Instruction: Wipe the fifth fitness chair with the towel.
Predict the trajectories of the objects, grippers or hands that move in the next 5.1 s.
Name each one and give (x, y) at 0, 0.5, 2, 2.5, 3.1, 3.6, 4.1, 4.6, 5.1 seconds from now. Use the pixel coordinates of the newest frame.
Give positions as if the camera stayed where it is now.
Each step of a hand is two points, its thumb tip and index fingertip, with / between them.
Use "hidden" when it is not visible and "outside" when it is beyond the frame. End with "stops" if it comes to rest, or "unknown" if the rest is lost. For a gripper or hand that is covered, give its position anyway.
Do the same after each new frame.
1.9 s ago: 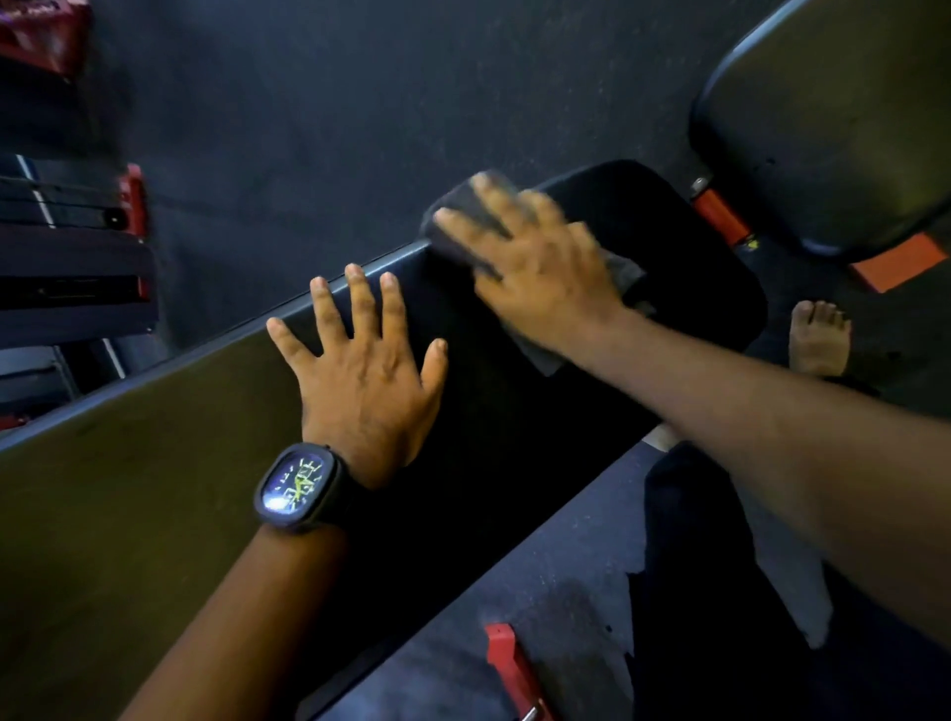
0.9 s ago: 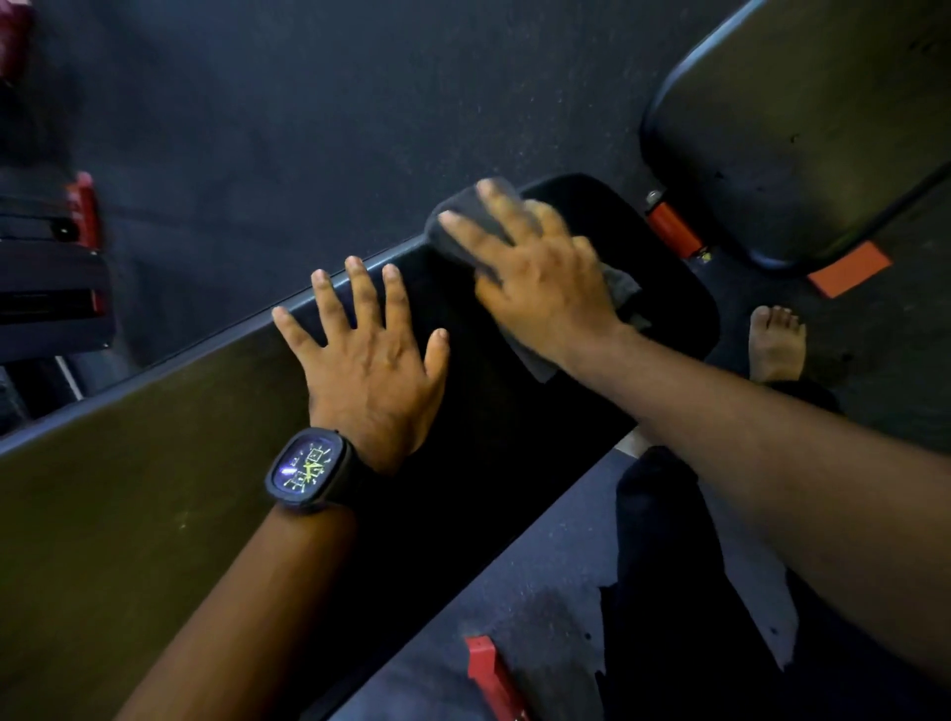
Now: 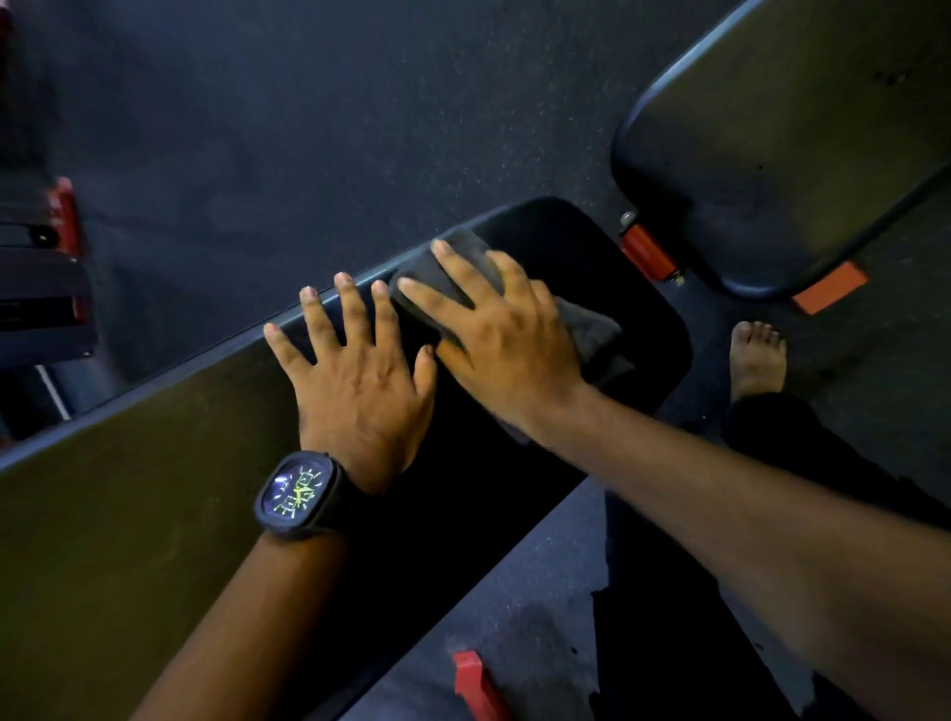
dark gray towel: (505, 324) (554, 332) (601, 319) (630, 330) (677, 293) (740, 127) (723, 140) (721, 179) (755, 239)
left hand: (428, 342)/(373, 279) (456, 326)/(407, 261) (515, 284)/(473, 228) (526, 265)/(485, 214) (572, 241)/(536, 194) (678, 223)/(603, 139) (699, 255)/(605, 152) (650, 210)/(586, 142) (692, 227)/(627, 125)
right hand: (447, 335)/(417, 283) (497, 328)/(474, 272) (547, 309)/(526, 254) (584, 311)/(579, 246) (623, 287)/(606, 227) (685, 154)/(655, 95) (657, 161)/(614, 117) (645, 224)/(622, 170) (701, 260)/(675, 216)

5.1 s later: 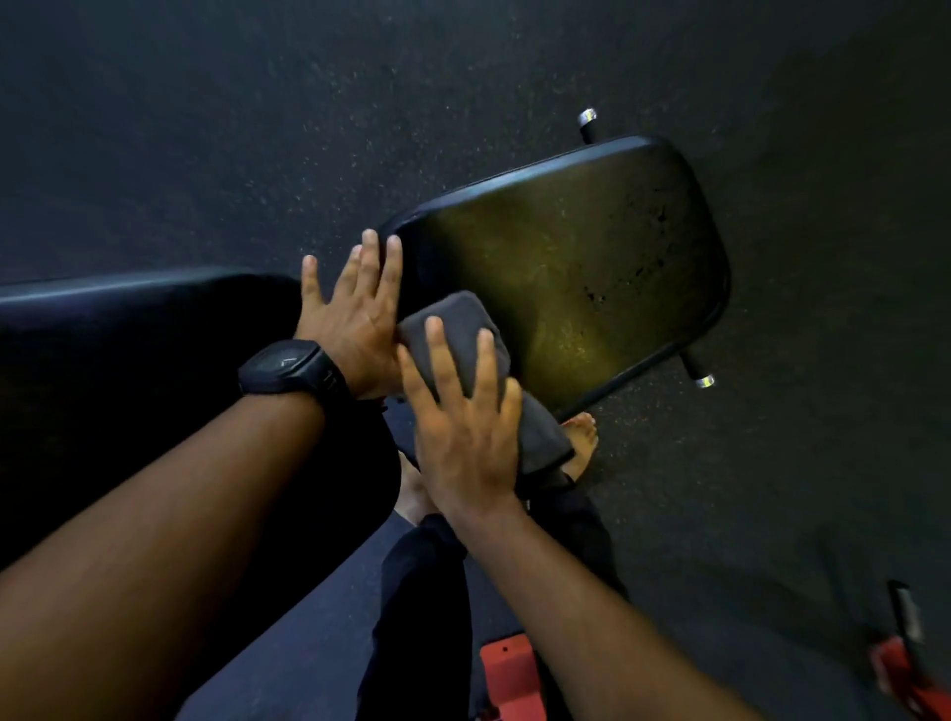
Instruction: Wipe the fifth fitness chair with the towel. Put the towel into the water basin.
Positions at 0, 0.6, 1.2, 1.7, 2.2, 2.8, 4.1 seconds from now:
dark gray towel: (473, 394) (502, 328) (547, 258) (571, 233) (608, 221) (679, 210) hidden
left hand: (427, 357)/(383, 229) (461, 332)/(392, 201) (490, 319)/(430, 196) (519, 299)/(461, 191) (532, 289)/(485, 191) (560, 269)/(530, 182) unknown
right hand: (422, 399)/(407, 345) (436, 332)/(417, 280) (499, 270)/(464, 216) (522, 242)/(497, 181) (555, 229)/(536, 158) (623, 212)/(640, 127) unknown

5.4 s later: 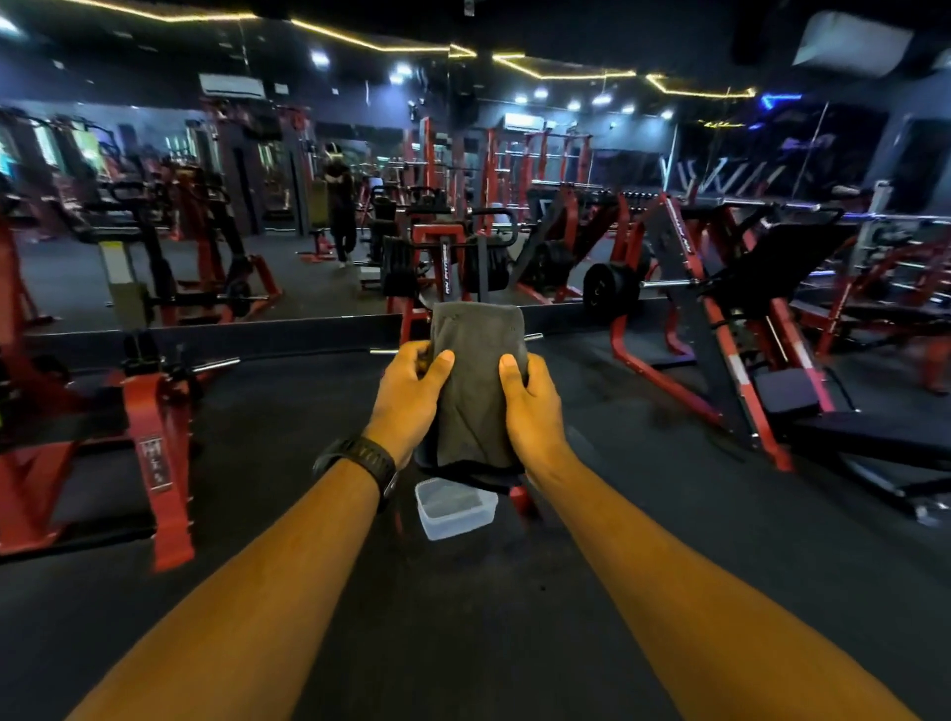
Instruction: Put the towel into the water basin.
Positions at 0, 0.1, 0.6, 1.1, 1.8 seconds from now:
dark gray towel: (474, 392) (472, 369) (473, 312) (457, 350) (453, 472)
left hand: (447, 349)/(443, 345) (446, 333)/(442, 330) (456, 290)/(454, 290) (445, 335)/(444, 337) (445, 457)/(442, 462)
right hand: (506, 354)/(503, 358) (501, 336)/(499, 340) (489, 291)/(488, 298) (470, 337)/(471, 344) (467, 466)/(464, 470)

